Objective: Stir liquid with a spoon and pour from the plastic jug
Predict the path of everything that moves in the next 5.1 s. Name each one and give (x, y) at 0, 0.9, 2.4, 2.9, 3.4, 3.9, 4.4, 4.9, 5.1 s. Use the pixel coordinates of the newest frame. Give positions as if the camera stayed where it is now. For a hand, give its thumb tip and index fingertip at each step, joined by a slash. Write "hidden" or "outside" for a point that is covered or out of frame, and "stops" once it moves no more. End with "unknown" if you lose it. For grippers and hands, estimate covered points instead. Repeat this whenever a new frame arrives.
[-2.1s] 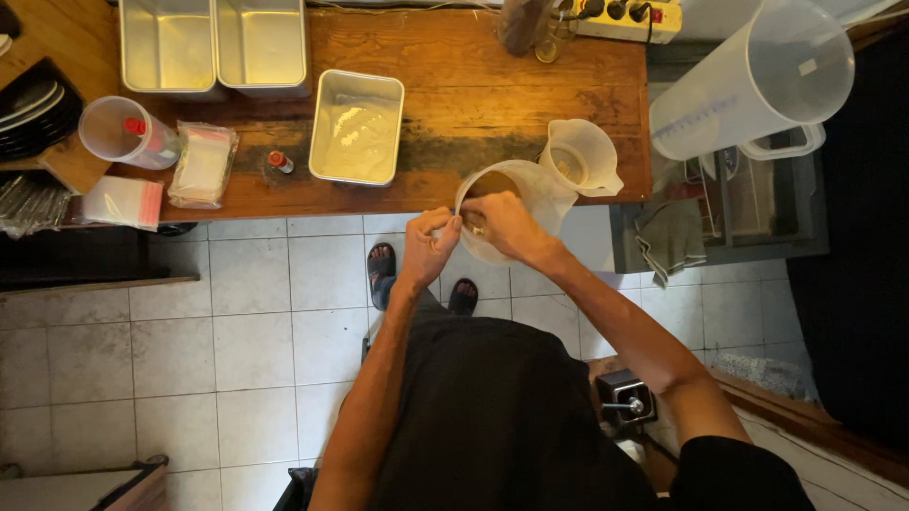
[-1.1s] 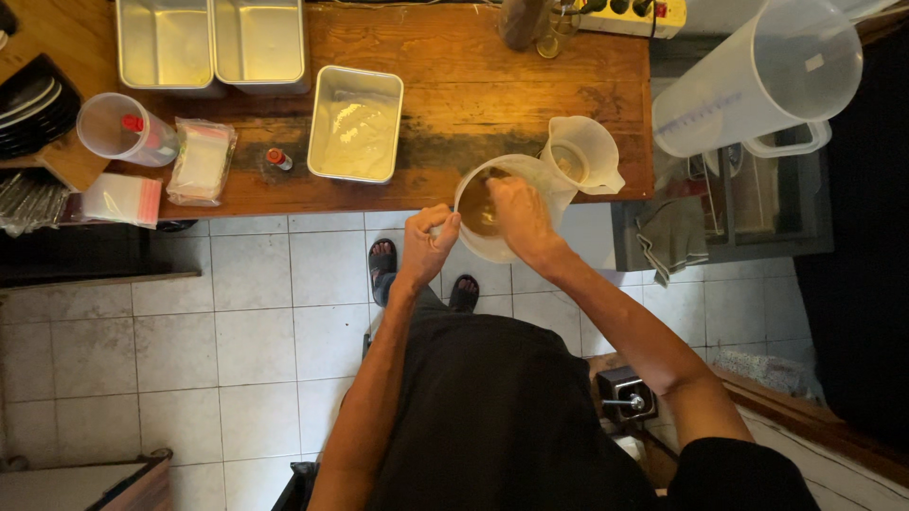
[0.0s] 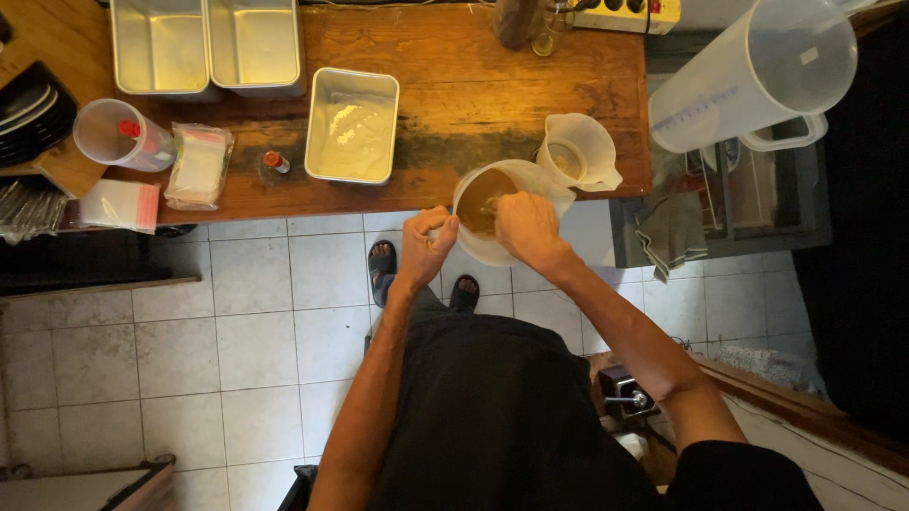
small translucent plastic measuring jug: (578, 150) (578, 150) (636, 187) (609, 191) (600, 191) (596, 191) stops
small metal spoon: (490, 206) (506, 216) stops
right hand: (505, 213)/(510, 227) (607, 166)/(598, 162) (691, 192)/(708, 196) (660, 187)/(678, 197) (644, 186)/(664, 197) (632, 188)/(654, 198) stops

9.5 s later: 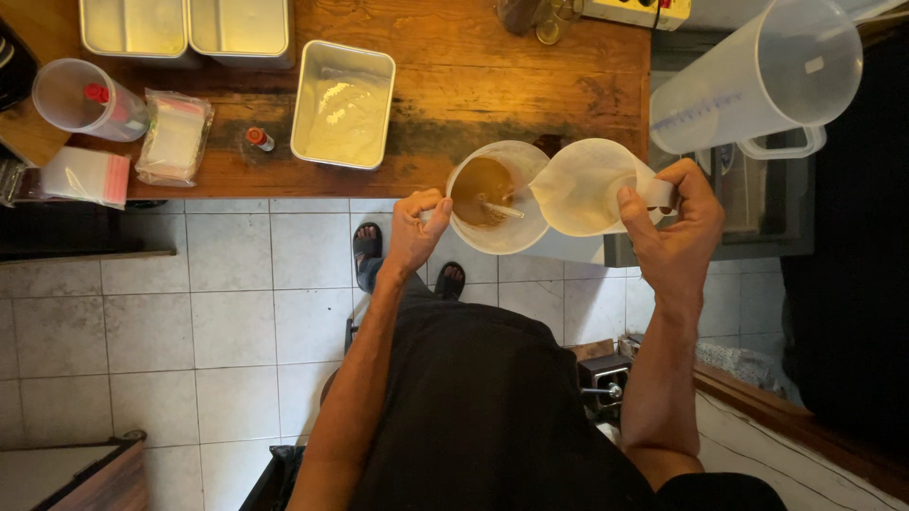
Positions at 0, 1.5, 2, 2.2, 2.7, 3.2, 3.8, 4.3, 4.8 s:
translucent mixing jug with blue handle: (498, 197) (503, 212) stops
small translucent plastic measuring jug: (589, 187) (578, 141) stops
small metal spoon: (503, 209) (503, 209) (504, 216) (493, 192) (479, 205) (486, 188) (476, 219) (484, 216) (480, 213)
left hand: (453, 194)/(435, 228) (454, 213)/(440, 240) stops
right hand: (626, 187)/(649, 197) (612, 158)/(616, 161) (516, 218)/(516, 210) (499, 216)/(500, 220) (504, 183)/(502, 191) (514, 201)/(512, 210) (500, 197)/(495, 204) (501, 221)/(501, 222) (502, 195)/(500, 200)

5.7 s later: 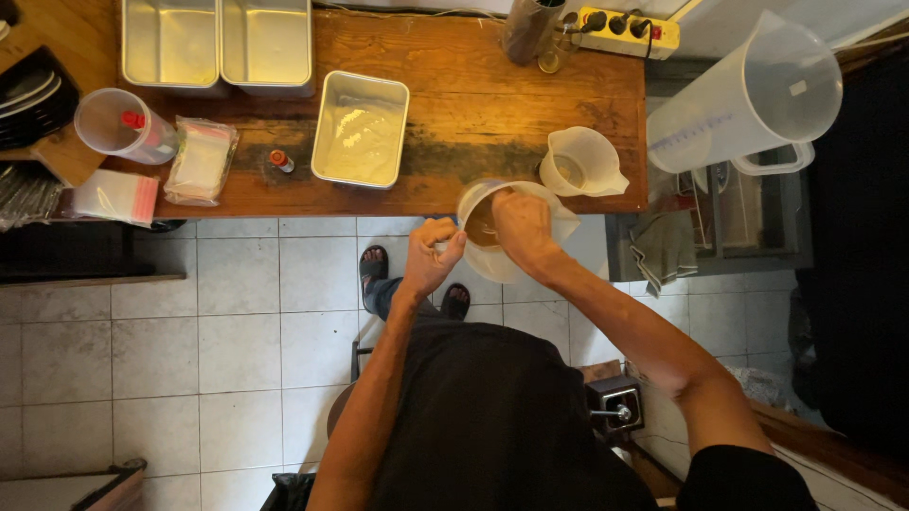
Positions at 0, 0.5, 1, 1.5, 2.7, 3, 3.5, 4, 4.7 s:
small translucent plastic measuring jug: (581, 162) (581, 162) (581, 162) (581, 162) (581, 162) (581, 162) (581, 162) (578, 163) (644, 198)
small metal spoon: (490, 227) (482, 233) (491, 228) hidden (489, 233) (491, 239) (497, 254) stops
right hand: (511, 210)/(509, 214) (499, 247)/(505, 243) (507, 209)/(515, 215) (493, 239)/(497, 239) (509, 217)/(508, 221) (491, 247)/(503, 236) (581, 198)/(582, 203) (604, 176)/(608, 179) (679, 207)/(696, 218)

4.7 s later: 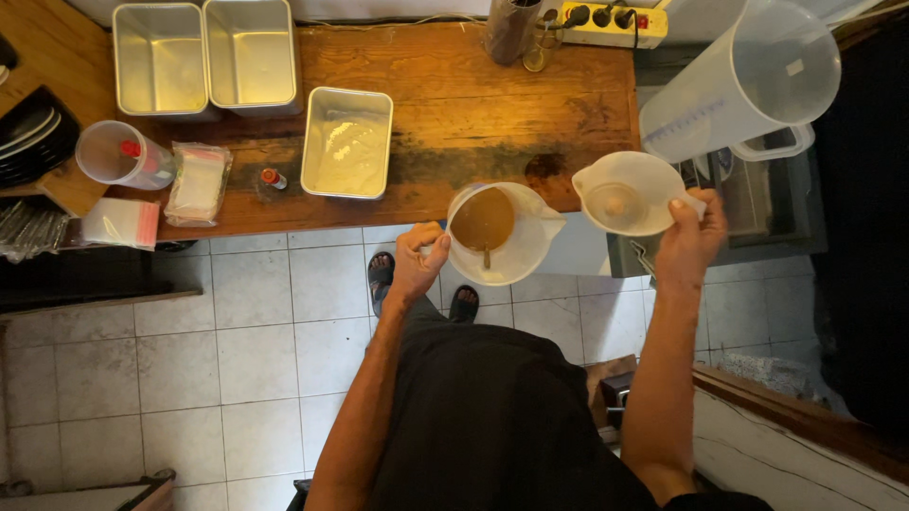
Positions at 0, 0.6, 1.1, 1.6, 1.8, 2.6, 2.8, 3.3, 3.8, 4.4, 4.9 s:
small translucent plastic measuring jug: (631, 193) (600, 222) (582, 227) (576, 227) (575, 227) (573, 228) (573, 228) (571, 229) (571, 229) (571, 230) (609, 214)
right hand: (668, 200)/(686, 210) (641, 218)/(665, 227) (619, 225)/(643, 238) (607, 223)/(631, 231) (607, 222)/(631, 227) (604, 223)/(628, 235) (603, 225)/(630, 235) (601, 224)/(627, 232) (601, 225)/(627, 233) (599, 226)/(623, 235) (655, 210)/(674, 222)

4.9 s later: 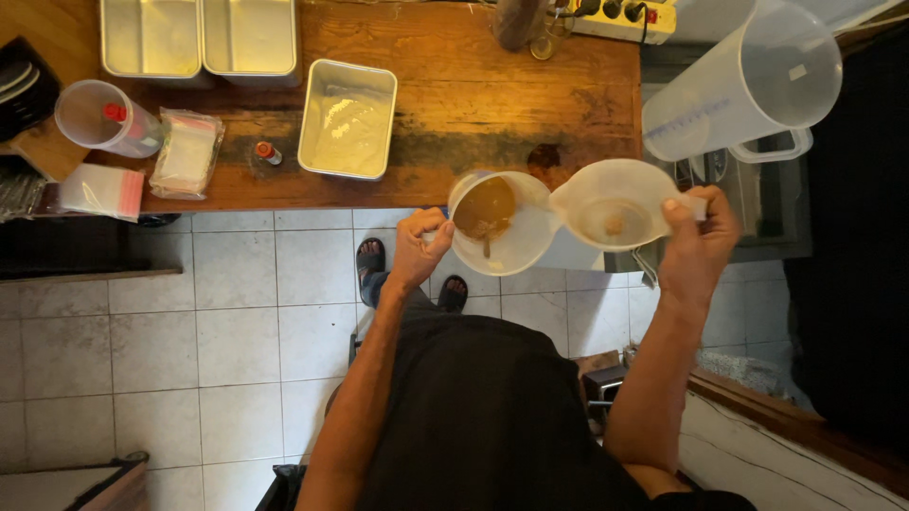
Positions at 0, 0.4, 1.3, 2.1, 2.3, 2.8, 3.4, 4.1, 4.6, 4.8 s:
small translucent plastic measuring jug: (619, 204) (600, 170) (570, 148) stops
small metal spoon: (487, 246) (487, 246) (487, 246) (471, 226) (470, 225) (469, 221) (478, 216) (480, 222) (480, 222) hidden
right hand: (662, 203)/(681, 216) (636, 178)/(647, 189) (568, 211)/(568, 200) (463, 226)/(458, 223) (470, 206)/(456, 202) (458, 222)/(464, 220) (494, 208)/(494, 209) (493, 205)/(492, 210) (481, 198)/(473, 195) (492, 203)/(491, 202)

